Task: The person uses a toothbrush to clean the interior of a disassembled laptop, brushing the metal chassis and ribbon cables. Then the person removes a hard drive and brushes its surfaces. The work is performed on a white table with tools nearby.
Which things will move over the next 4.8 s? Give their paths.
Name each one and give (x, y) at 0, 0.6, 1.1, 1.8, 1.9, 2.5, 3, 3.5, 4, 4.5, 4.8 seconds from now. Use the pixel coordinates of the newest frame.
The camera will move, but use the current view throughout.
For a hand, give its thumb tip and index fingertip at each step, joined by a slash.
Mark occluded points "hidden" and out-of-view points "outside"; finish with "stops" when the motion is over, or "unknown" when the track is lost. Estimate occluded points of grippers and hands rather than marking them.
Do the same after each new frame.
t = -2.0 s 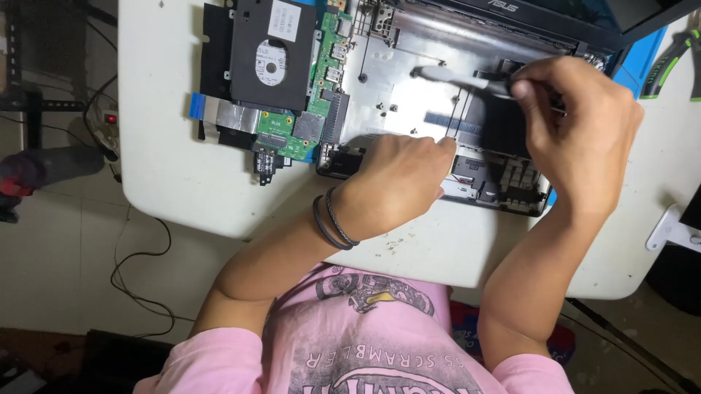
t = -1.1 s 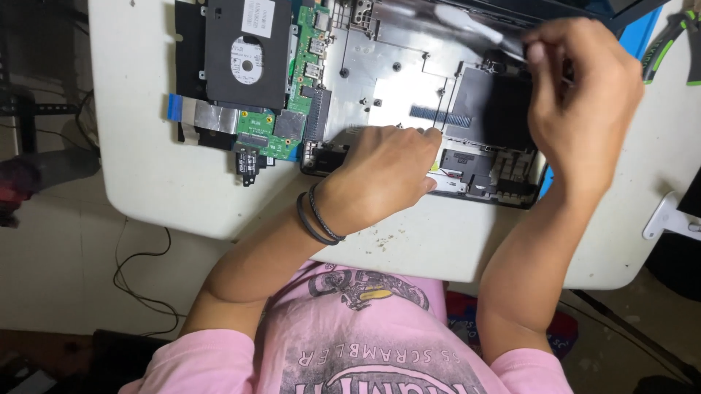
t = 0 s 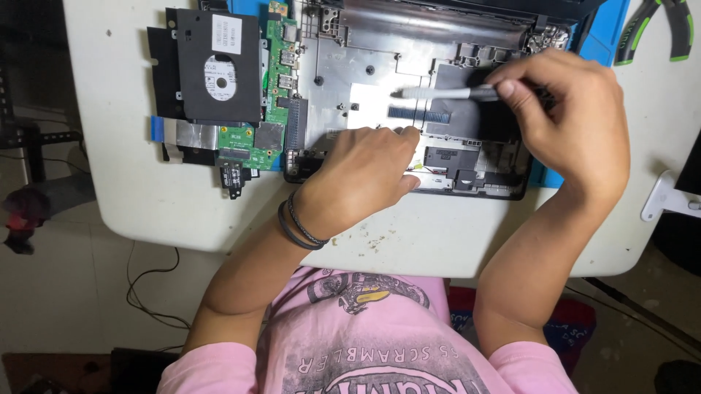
white and black toothbrush: (469, 93) (427, 77) (435, 90) (441, 61) (438, 60) (421, 42) (471, 44) (586, 66) (497, 61) (480, 55) (504, 60)
right hand: (506, 82)/(495, 85) (454, 68)/(458, 68) (459, 78)/(470, 84) (492, 62)/(474, 63) (482, 60)/(471, 63) (462, 34)/(456, 44) (516, 48)/(504, 43) (638, 67)/(624, 69) (538, 64)/(526, 61) (528, 48)/(512, 55) (547, 59)/(536, 61)

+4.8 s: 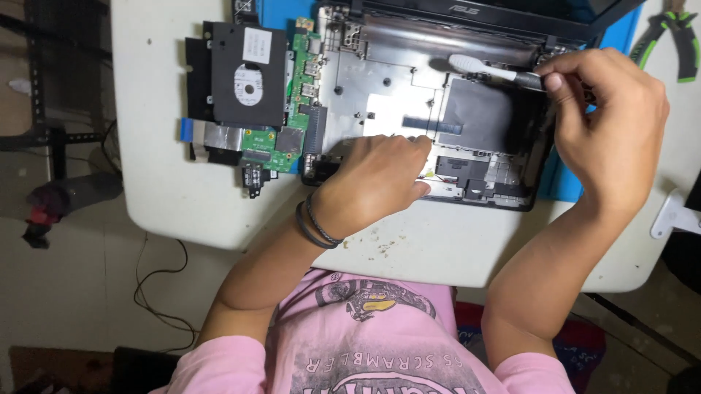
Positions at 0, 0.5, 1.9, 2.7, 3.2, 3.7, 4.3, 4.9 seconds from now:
white and black toothbrush: (516, 77) (467, 85) (414, 79) (450, 36) (437, 51) (442, 59) (508, 61) (597, 79)
left hand: (423, 185)/(410, 166) (380, 139)/(371, 120) (361, 134)/(374, 125) (354, 142)/(370, 144) (363, 141)/(370, 145) (371, 142)/(370, 141) (372, 142)/(370, 139) (378, 147)/(366, 140)
right hand: (557, 77)/(546, 78) (498, 76)/(497, 82) (434, 63)/(445, 73) (477, 22)/(483, 41) (463, 41)/(472, 56) (463, 50)/(479, 64) (541, 56)/(540, 70) (634, 68)/(639, 88)

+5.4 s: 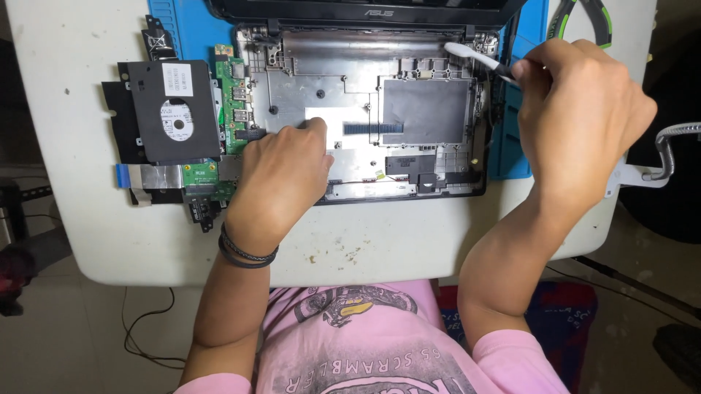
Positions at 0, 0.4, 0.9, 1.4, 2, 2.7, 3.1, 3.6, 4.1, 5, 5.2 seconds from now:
white and black toothbrush: (498, 68) (498, 72) (453, 73) (453, 68) (435, 88) (429, 89) (423, 99) (411, 103) (402, 96) (421, 152) (419, 137)
left hand: (321, 156)/(308, 153) (320, 158)/(309, 153) (321, 157)/(308, 154) (323, 158)/(310, 154) (323, 159)/(310, 155) (323, 157)/(312, 153) (323, 159)/(312, 153) (324, 158)/(311, 154) (324, 159)/(309, 151) (326, 152)/(316, 142) (332, 165)/(325, 150)
right hand: (529, 63)/(536, 79) (536, 74)/(519, 74) (493, 79)/(472, 79) (498, 70)/(472, 69) (480, 83)/(456, 85) (474, 85)/(451, 87) (468, 92)/(445, 97) (440, 95)/(426, 97) (428, 91)/(418, 93) (442, 141)/(440, 137) (434, 122)/(439, 123)

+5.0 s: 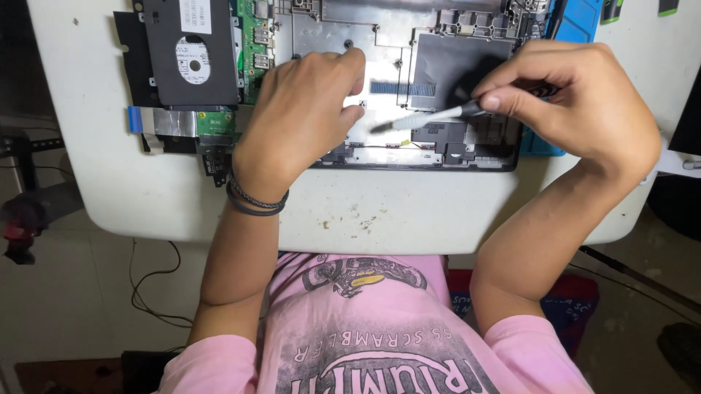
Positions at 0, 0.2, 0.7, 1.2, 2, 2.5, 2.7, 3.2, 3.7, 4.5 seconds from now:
white and black toothbrush: (458, 111) (456, 96) (458, 102) (428, 143) (429, 112) (419, 138) (409, 155) (446, 122) (462, 111) (413, 81)
left hand: (351, 106)/(343, 93) (357, 122)/(351, 103) (350, 121)/(350, 101) (351, 113)/(350, 100) (337, 95)/(338, 110) (340, 95)/(339, 106) (336, 95)/(339, 102) (341, 96)/(340, 105) (335, 129)/(357, 124) (397, 196)/(406, 219)
right hand: (484, 99)/(482, 95) (475, 78)/(480, 81) (476, 84)/(487, 90) (442, 129)/(451, 128) (448, 92)/(465, 104) (439, 121)/(451, 129) (425, 137)/(437, 144) (471, 105)/(480, 120) (484, 95)/(494, 112) (440, 67)/(445, 75)

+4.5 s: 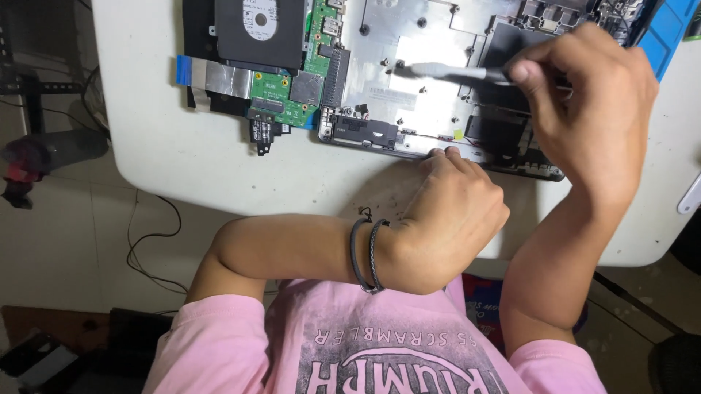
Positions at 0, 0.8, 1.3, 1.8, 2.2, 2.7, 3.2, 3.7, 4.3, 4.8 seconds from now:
white and black toothbrush: (485, 73) (397, 54) (408, 87) (458, 96) (447, 109) (446, 104) (433, 32) (518, 97) (534, 130) (544, 152)
left hand: (443, 193)/(449, 217) (457, 169)/(478, 197) (462, 168)/(478, 192) (457, 174)/(475, 200) (458, 187)/(473, 216) (450, 163)/(461, 210) (447, 156)/(457, 198) (440, 160)/(453, 162) (412, 140)/(421, 121) (410, 140)/(423, 120)
right hand: (519, 63)/(523, 72) (425, 21)/(448, 48) (427, 65)/(453, 71) (486, 78)/(498, 81) (471, 92)/(485, 98) (469, 88)/(478, 92) (464, 18)/(477, 32) (549, 83)/(555, 98) (568, 116)/(567, 132) (574, 137)/(573, 150)

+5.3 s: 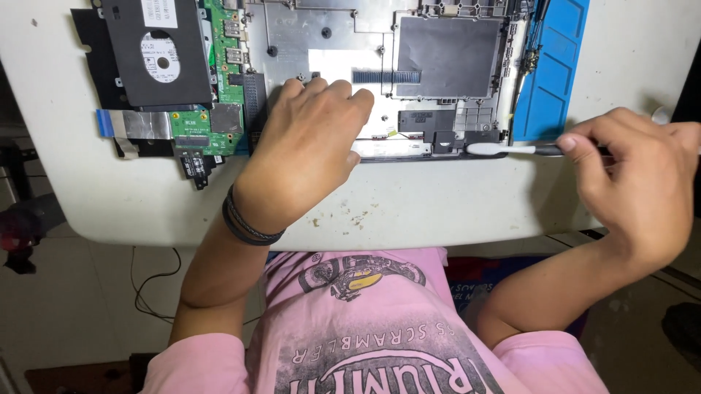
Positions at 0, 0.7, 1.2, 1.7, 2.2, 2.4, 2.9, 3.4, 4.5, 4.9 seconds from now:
white and black toothbrush: (537, 149) (457, 139) (467, 102) (471, 121) (475, 111) (476, 105) (479, 96) (452, 102) (455, 103) (443, 97)
left hand: (345, 148)/(350, 128) (345, 146)/(353, 131) (346, 148)/(355, 130) (345, 146)/(356, 130) (347, 146)/(357, 130) (345, 147)/(358, 130) (346, 148)/(359, 128) (344, 148)/(358, 126) (348, 154)/(348, 112) (347, 154)/(374, 53)
right hand: (568, 135)/(570, 148) (477, 119)/(492, 137) (503, 94)/(494, 106) (499, 109)/(496, 126) (509, 104)/(500, 118) (510, 98)/(502, 111) (516, 88)/(505, 101) (480, 90)/(479, 104) (478, 84)/(484, 102) (466, 79)/(477, 91)

